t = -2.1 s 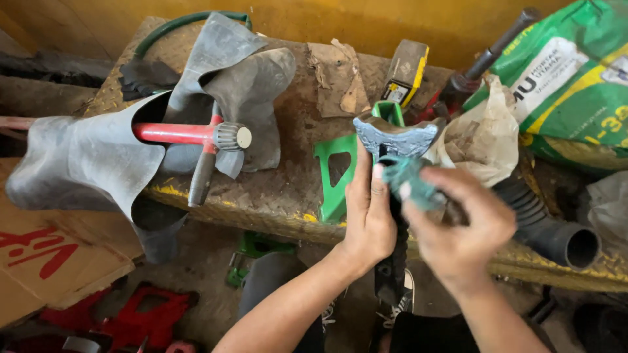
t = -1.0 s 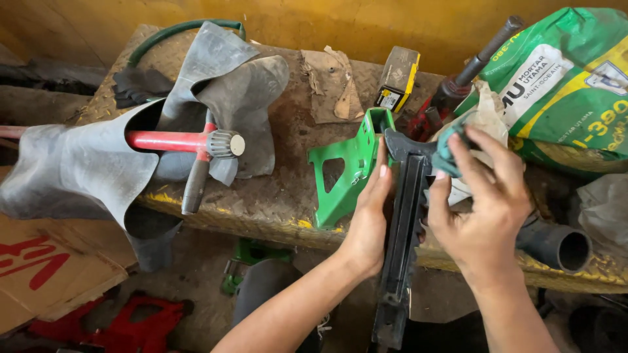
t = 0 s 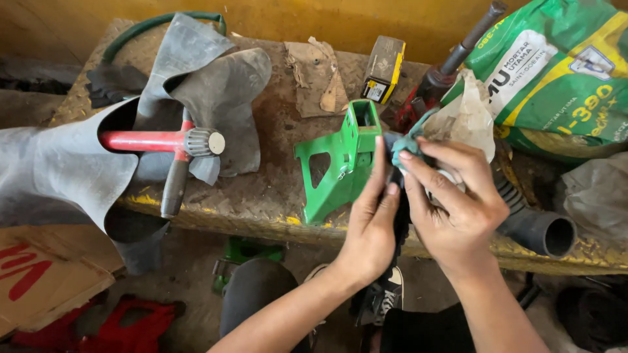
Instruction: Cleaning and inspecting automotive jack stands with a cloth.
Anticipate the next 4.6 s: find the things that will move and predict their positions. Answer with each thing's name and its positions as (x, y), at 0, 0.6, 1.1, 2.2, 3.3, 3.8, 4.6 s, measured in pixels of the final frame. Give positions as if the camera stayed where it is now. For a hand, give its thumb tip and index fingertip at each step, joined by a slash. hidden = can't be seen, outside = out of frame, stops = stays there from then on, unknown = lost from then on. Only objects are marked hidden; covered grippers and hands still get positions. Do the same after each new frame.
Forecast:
black toothed jack stand post with saddle: (400, 218) (384, 217) (391, 227) (303, 170) (296, 183) (311, 211) (384, 245)
dark green cloth: (410, 145) (403, 154) (406, 167) (357, 242) (375, 246) (368, 285) (401, 196)
left hand: (394, 189)/(377, 139) (380, 182)/(358, 133) (383, 186)/(366, 141) (260, 135)/(252, 93) (247, 133)/(258, 115) (275, 136)/(293, 116) (364, 191)/(362, 153)
right hand: (406, 168)/(406, 152) (398, 168)/(406, 147) (403, 176)/(412, 151) (351, 252)/(347, 230) (367, 258)/(365, 239) (359, 292)/(357, 268) (387, 188)/(399, 177)

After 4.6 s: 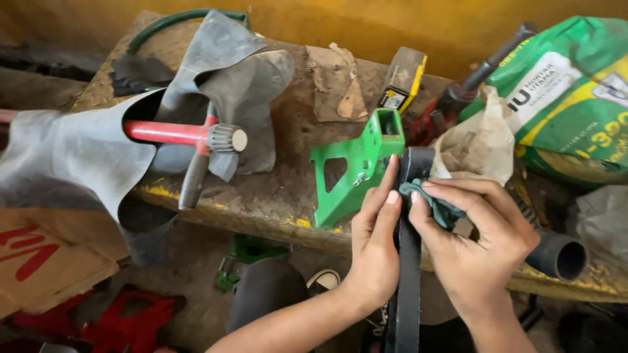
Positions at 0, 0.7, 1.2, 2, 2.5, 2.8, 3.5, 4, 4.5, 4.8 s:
black toothed jack stand post with saddle: (409, 250) (409, 228) (392, 244) (391, 242) (373, 210) (375, 218) (324, 214) (345, 223) (351, 211) (351, 212)
dark green cloth: (434, 201) (472, 223) (444, 247) (456, 231) (429, 261) (433, 265) (456, 231) (429, 326) (452, 309) (481, 242)
left hand: (393, 195)/(391, 158) (424, 244)/(419, 203) (395, 266)/(407, 206) (389, 262)/(407, 204) (375, 232)/(377, 166) (378, 238)/(384, 173) (330, 185)/(328, 161) (293, 147)/(315, 140) (283, 153)/(298, 154) (283, 155)/(295, 157)
right hand: (419, 193)/(434, 182) (482, 228)/(491, 211) (429, 239)/(443, 228) (436, 228)/(430, 209) (413, 270)/(405, 255) (428, 268)/(413, 250) (440, 224)/(438, 211) (410, 337)/(440, 328) (429, 299)/(454, 284) (482, 226)/(478, 218)

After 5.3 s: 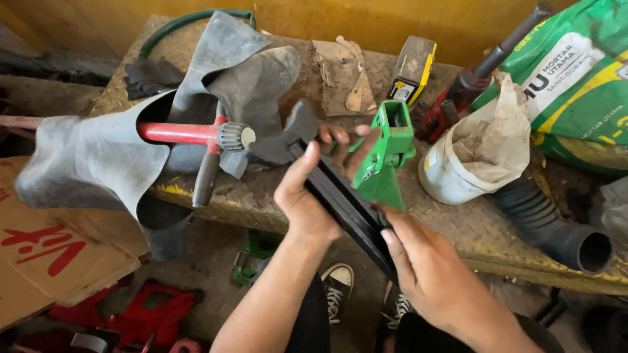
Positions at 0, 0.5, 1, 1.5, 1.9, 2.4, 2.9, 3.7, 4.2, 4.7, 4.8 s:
black toothed jack stand post with saddle: (334, 194) (351, 206) (359, 220) (405, 225) (371, 209) (310, 193) (296, 190) (293, 197) (297, 199) (295, 183) (295, 183)
green jack stand base: (383, 152) (383, 152) (383, 152) (383, 152) (383, 152) (383, 152) (383, 152) (383, 152) (383, 152) (383, 152) (435, 162)
dark green cloth: (383, 218) (385, 216) (454, 212) (426, 206) (381, 226) (404, 245) (415, 237) (400, 233) (413, 213) (412, 138) (409, 139)
left hand: (311, 150)/(328, 144) (325, 167)/(352, 147) (296, 141)/(360, 161) (386, 215)/(407, 175) (335, 199)/(373, 162) (297, 124)/(303, 136) (285, 117)/(292, 135) (294, 130)/(281, 138) (297, 136)/(277, 136) (353, 104)/(355, 104) (373, 103)/(391, 113)
right hand: (385, 235)/(378, 201) (392, 222)/(376, 210) (467, 211)/(447, 188) (429, 211)/(438, 190) (387, 240)/(384, 225) (399, 254)/(390, 234) (409, 246)/(400, 226) (398, 241)/(389, 225) (406, 221)/(402, 204) (411, 153)/(418, 138) (403, 157)/(406, 140)

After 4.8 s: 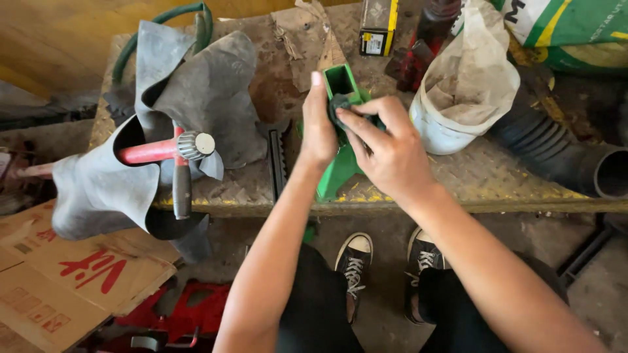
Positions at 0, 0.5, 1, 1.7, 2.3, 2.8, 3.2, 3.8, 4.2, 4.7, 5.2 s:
green jack stand base: (343, 142) (345, 136) (347, 129) (325, 146) (327, 153) (330, 148) (300, 134) (289, 128) (286, 130) (290, 129) (299, 134)
dark green cloth: (345, 110) (354, 116) (370, 110) (335, 131) (346, 116) (356, 143) (304, 148) (273, 154) (289, 139) (288, 150) (308, 160)
left hand: (308, 77)/(341, 78) (322, 82)/(338, 81) (340, 93)/(324, 83) (297, 108)/(309, 115) (290, 113)/(307, 113) (291, 108)/(305, 110) (239, 102)/(264, 101) (217, 106)/(250, 94) (221, 104)/(253, 95) (226, 106)/(257, 96) (232, 103)/(258, 96)
right hand: (347, 130)/(340, 113) (352, 121)/(357, 107) (360, 112)/(365, 100) (323, 131)/(324, 114) (332, 124)/(337, 112) (351, 128)/(354, 112) (298, 165)/(295, 146) (281, 159)/(273, 151) (293, 138)/(287, 126) (288, 153)/(279, 139) (314, 161)/(303, 152)

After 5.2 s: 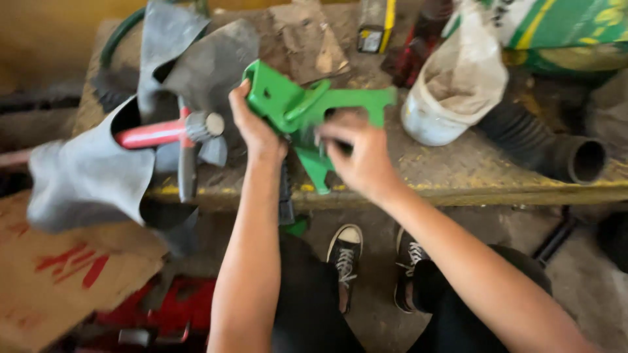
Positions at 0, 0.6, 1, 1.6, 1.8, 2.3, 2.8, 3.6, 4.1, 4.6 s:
dark green cloth: (322, 139) (349, 145) (350, 141) (350, 153) (339, 138) (352, 140) (352, 141) (356, 138) (360, 154) (360, 84)
left hand: (242, 83)/(268, 77) (238, 79)/(271, 70) (241, 77)/(274, 69) (242, 79)/(274, 71) (241, 79)/(272, 71) (234, 82)/(267, 73) (226, 84)/(257, 73) (229, 82)/(257, 71) (226, 85)/(249, 78) (234, 84)/(252, 76)
right hand: (328, 141)/(318, 131) (356, 160)/(353, 146) (356, 156)/(352, 139) (348, 168)/(346, 140) (345, 149)/(339, 124) (359, 162)/(349, 141) (357, 178)/(347, 152) (373, 161)/(358, 143) (368, 186)/(357, 170) (370, 87)/(359, 73)

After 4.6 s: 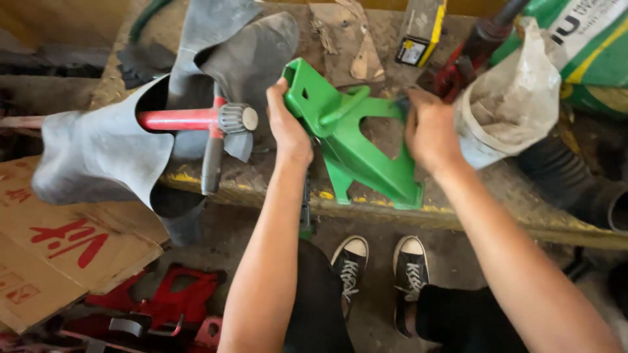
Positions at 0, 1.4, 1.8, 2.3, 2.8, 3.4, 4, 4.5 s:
green jack stand base: (343, 127) (349, 121) (351, 121) (355, 130) (348, 124) (349, 135) (351, 134) (356, 140)
dark green cloth: (404, 104) (334, 143) (332, 148) (354, 167) (333, 158) (370, 90) (366, 97) (390, 100)
left hand: (275, 84)/(292, 78) (281, 85)/(303, 81) (280, 87)/(303, 87) (306, 86)/(322, 107) (291, 84)/(312, 104) (294, 82)/(319, 94) (298, 90)/(315, 91) (299, 86)/(323, 97)
right hand: (415, 108)/(405, 92) (345, 175)/(330, 157) (344, 169)/(330, 157) (376, 188)/(357, 173) (349, 184)/(334, 171) (370, 93)/(371, 76) (366, 110)/(368, 93) (393, 109)/(397, 91)

